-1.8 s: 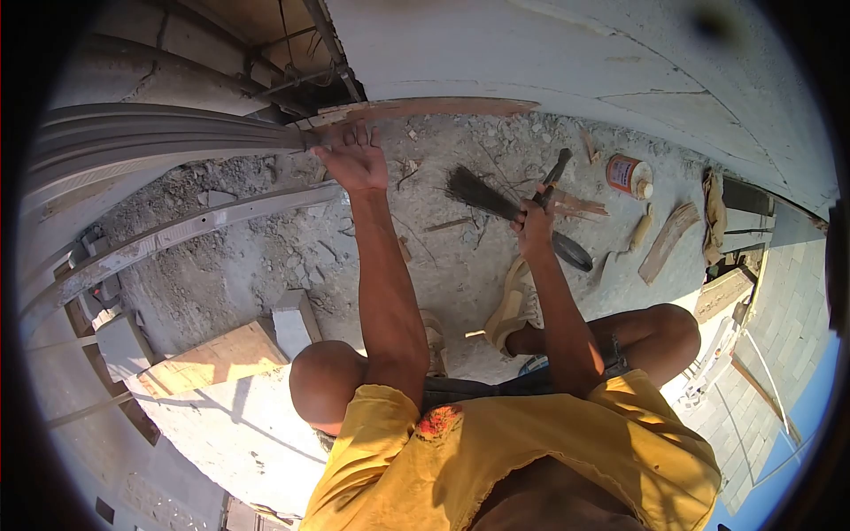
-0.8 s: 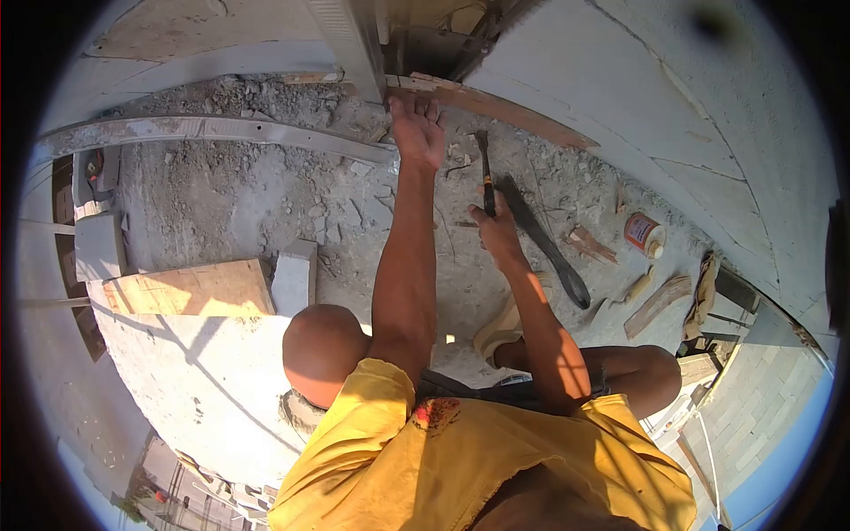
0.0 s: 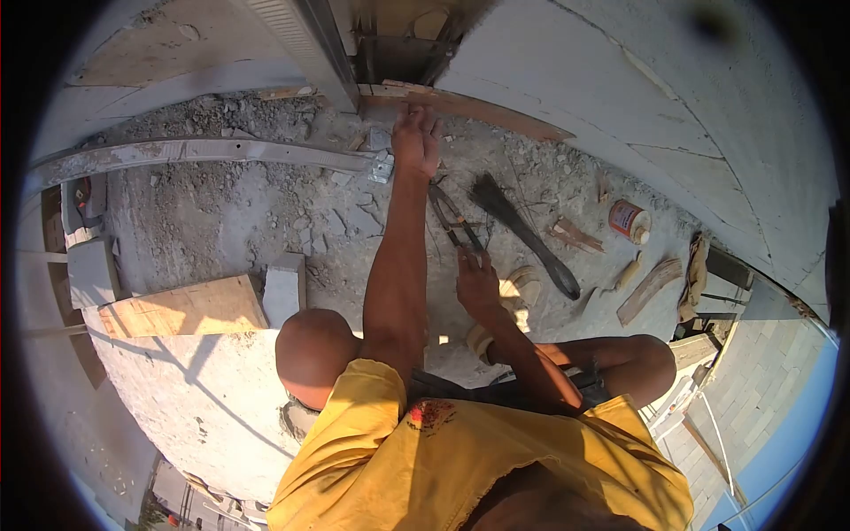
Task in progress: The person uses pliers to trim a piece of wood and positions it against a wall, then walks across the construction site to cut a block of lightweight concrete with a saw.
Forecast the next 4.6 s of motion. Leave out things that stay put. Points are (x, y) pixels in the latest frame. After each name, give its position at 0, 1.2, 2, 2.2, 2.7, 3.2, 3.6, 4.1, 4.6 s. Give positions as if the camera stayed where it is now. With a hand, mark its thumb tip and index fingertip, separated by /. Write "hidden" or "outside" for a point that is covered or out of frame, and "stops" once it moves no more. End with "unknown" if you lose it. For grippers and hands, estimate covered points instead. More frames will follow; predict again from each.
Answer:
wide plywood board: (183, 309) (174, 311) outside hidden hidden hidden hidden hidden hidden
left hand: (415, 112)/(409, 95) (210, 304)/(220, 297) (263, 528)/(228, 510) outside (535, 496)/(604, 444) unknown

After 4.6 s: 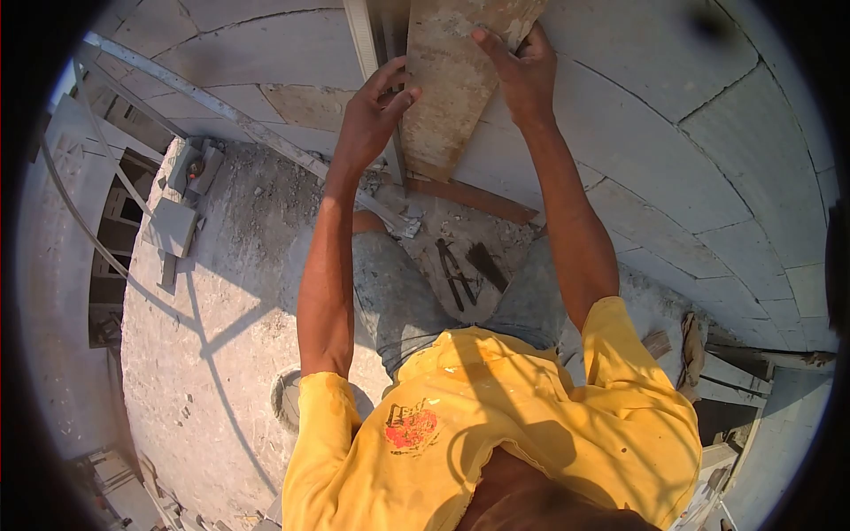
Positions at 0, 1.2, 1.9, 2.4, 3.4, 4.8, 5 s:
wide plywood board: (454, 73) outside outside (593, 16) hidden hidden hidden
left hand: (416, 90)/(403, 63) outside outside outside unknown
right hand: (476, 31)/(490, 21) (471, 55)/(479, 37) (482, 64)/(495, 52) (551, 101)/(556, 94) unknown

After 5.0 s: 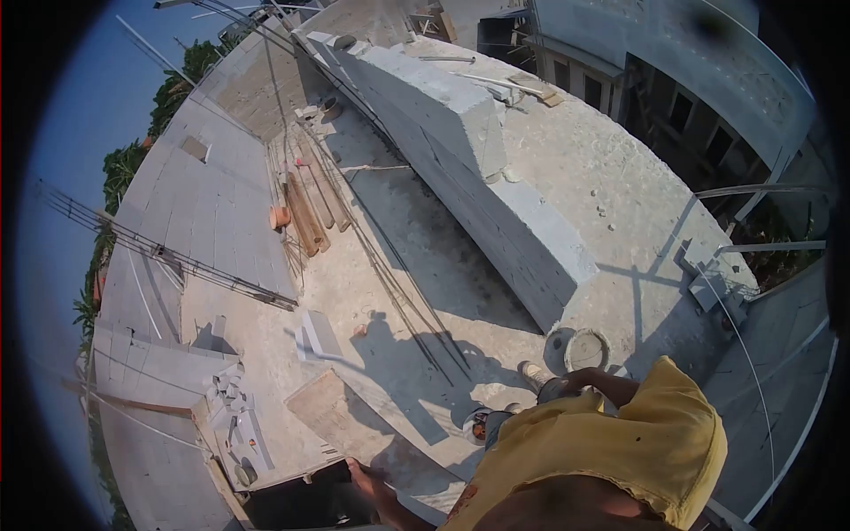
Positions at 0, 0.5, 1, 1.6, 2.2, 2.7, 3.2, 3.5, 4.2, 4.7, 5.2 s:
wide plywood board: (361, 431) (400, 423) (408, 390) (452, 465) (388, 478) (304, 449) (261, 449) (223, 423) (207, 383) (188, 355) (183, 325)
left hand: (352, 467)/(355, 454) (384, 437)/(394, 427) (384, 400)/(397, 396) (443, 492)/(455, 489) (387, 497)/(396, 489) (295, 463)/(309, 460) (257, 457)/(267, 454) (216, 430)/(224, 430) (200, 390)/(207, 393) (184, 363)/(189, 364) (179, 332)/(184, 334)
right hand: (563, 396)/(556, 378) (595, 388)/(592, 384) (594, 393)/(597, 391) (528, 327)/(530, 323) (420, 348)/(423, 345) (307, 329)/(308, 326) (291, 344)/(293, 337) (252, 361)/(260, 360) (211, 314)/(214, 311) (198, 302)/(201, 297) (201, 277)/(204, 277)

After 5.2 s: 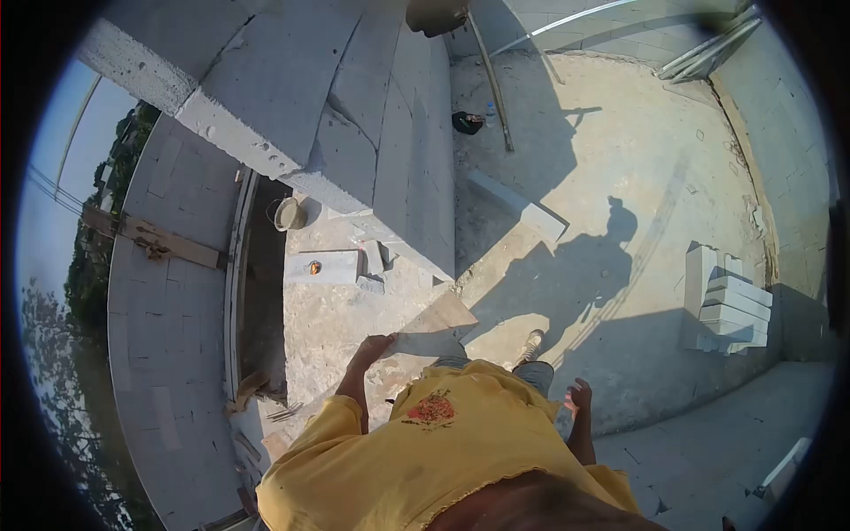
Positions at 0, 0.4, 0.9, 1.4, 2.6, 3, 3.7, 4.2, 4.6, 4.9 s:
wide plywood board: (428, 335) (392, 341) (317, 438) (328, 459) (292, 514) (281, 512) outside outside outside outside
left hand: (395, 334)/(391, 347) (367, 360)/(382, 366) (307, 457)/(319, 449) (326, 477)/(341, 471) (294, 520)/(303, 514) (280, 515)/(287, 508) outside outside outside outside
right hand: (569, 388)/(575, 378) (563, 335)/(562, 328) (425, 323)/(428, 319) (350, 312)/(353, 312) (250, 426)/(257, 422) (230, 481)/(233, 482) (248, 504)/(251, 503) (241, 519)/(246, 519) (241, 517)/(244, 517) (255, 529)/(258, 528)

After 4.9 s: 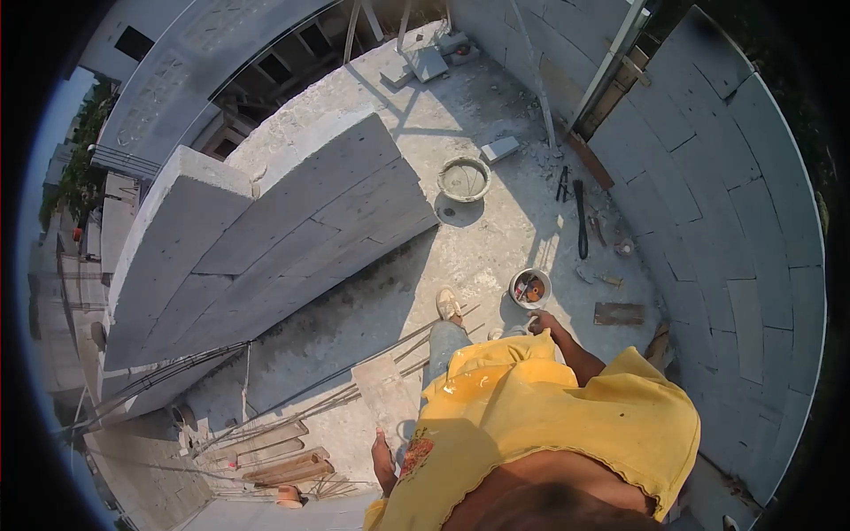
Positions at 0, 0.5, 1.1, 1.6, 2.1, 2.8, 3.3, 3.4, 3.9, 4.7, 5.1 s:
wide plywood board: (393, 412) (394, 341) (472, 240) (464, 205) (467, 226) (467, 321) (481, 359) (499, 371) (579, 348) (548, 469) (550, 517)
left hand: (379, 429)/(394, 436) (366, 349)/(372, 356) (441, 229)/(443, 250) (445, 203)/(450, 227) (444, 208)/(451, 229) (452, 343)/(456, 339) (506, 372)/(501, 358) (529, 375)/(521, 362) (602, 341)/(595, 333) (569, 472)/(564, 457) (565, 517)/(559, 510)
right hand: (529, 330)/(528, 315) (520, 237)/(520, 228) (561, 135)/(556, 132) (553, 132)/(545, 128) (533, 122)/(529, 122) (462, 196)/(455, 198) (416, 258)/(409, 269) (410, 265)/(403, 276) (427, 338)/(421, 347) (409, 500)/(407, 500) (416, 516)/(416, 511)

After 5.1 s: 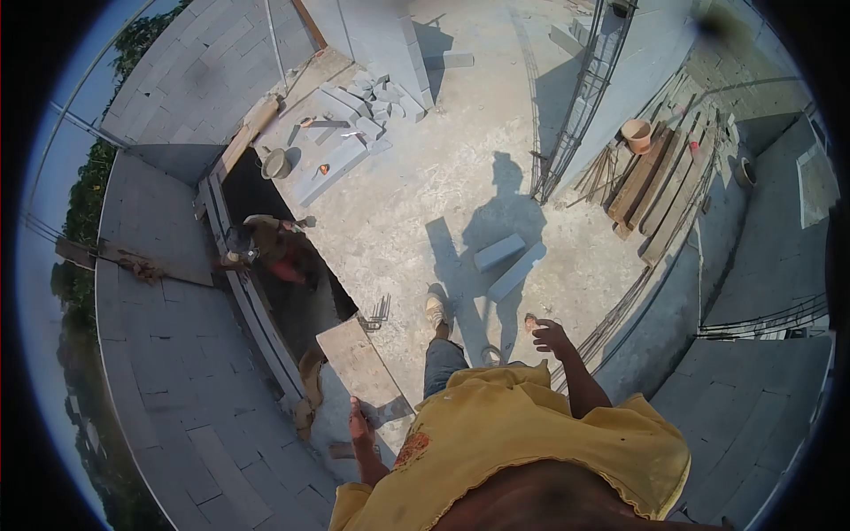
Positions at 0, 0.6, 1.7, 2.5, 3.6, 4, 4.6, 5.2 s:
wide plywood board: (369, 388) (330, 240) (338, 154) (347, 150) (292, 145) (320, 93) (436, 31) (492, 4)
hand saw: (325, 123) (325, 123) (325, 123) (332, 124) (311, 76) (380, 46) outside (587, 67)
left hand: (353, 401)/(365, 408) (310, 243)/(321, 254) (326, 160)/(338, 162) (335, 154)/(345, 155) (277, 150)/(287, 151) (304, 94)/(307, 100) (418, 22)/(419, 30) outside/(477, 4)
right hand: (537, 329)/(536, 323) (490, 242)/(496, 236) (396, 80)/(399, 84) (334, 122)/(337, 116) (310, 60)/(314, 67) (367, 33)/(368, 35) outside (591, 55)/(591, 65)

